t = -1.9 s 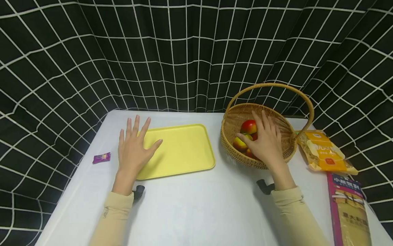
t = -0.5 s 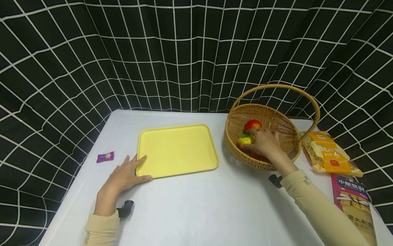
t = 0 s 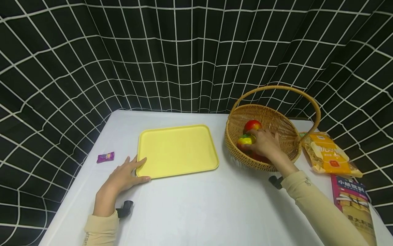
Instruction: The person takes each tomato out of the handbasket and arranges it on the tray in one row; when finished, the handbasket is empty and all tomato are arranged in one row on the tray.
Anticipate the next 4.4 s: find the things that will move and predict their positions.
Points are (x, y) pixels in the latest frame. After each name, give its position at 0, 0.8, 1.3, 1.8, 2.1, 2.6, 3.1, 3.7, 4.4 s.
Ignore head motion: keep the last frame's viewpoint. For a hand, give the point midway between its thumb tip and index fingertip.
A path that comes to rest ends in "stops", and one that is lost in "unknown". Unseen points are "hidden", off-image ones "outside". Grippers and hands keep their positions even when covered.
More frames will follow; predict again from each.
yellow-red tomato with green stem: (246, 143) (245, 133) (238, 121) (210, 122) (189, 127) (166, 140) (156, 148) (146, 148) (146, 148)
right hand: (249, 139) (248, 129) (242, 119) (213, 120) (193, 125) (170, 137) (159, 145) (149, 146) (164, 138)

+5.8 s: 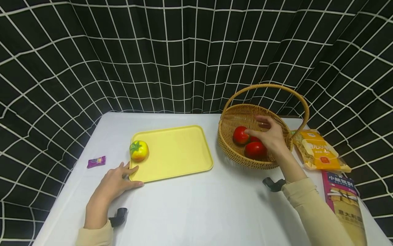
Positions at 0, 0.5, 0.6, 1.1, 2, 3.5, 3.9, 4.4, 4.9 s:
red tomato: (241, 135) (241, 135) (241, 135) (241, 135) (242, 135) (235, 122) (224, 117) (191, 121) (169, 134)
right hand: (254, 124) (246, 127) (245, 129) (242, 132) (243, 134) (238, 120) (228, 115) (195, 118) (173, 134)

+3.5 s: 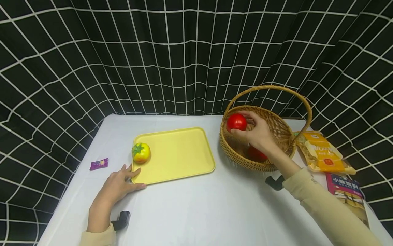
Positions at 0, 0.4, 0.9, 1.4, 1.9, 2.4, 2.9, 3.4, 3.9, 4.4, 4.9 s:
red tomato: (236, 124) (225, 119) (193, 122) (171, 136) (163, 147) (158, 149) stops
right hand: (239, 121) (229, 116) (197, 120) (174, 135) (166, 146) (162, 148) (168, 142) (188, 125) (222, 119) (246, 115) (258, 124)

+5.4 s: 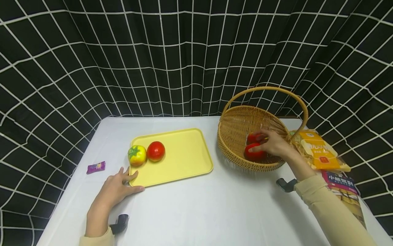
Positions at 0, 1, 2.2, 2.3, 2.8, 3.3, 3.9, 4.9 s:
red tomato: (255, 152) (250, 151) (247, 135) (246, 132) (239, 122) (220, 115) (193, 120) (176, 140)
right hand: (255, 142) (252, 151) (250, 133) (249, 130) (242, 119) (224, 112) (197, 115) (180, 136)

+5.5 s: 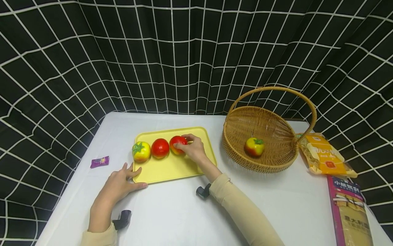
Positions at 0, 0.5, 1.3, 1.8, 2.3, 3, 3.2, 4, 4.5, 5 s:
right hand: (182, 141) (181, 141) (182, 140) (187, 130) (202, 116) (239, 117) (249, 121) (257, 136) (258, 144) (258, 144)

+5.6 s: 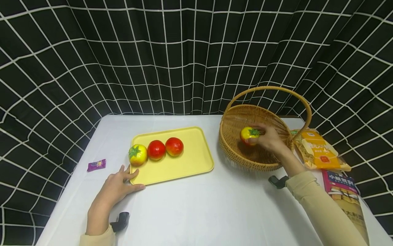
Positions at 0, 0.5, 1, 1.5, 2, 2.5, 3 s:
yellow-red tomato with green stem: (250, 135) (246, 130) (233, 123) (206, 124) (194, 135) (194, 141) (194, 144)
right hand: (252, 133) (247, 127) (234, 120) (206, 122) (195, 132) (194, 139) (194, 141)

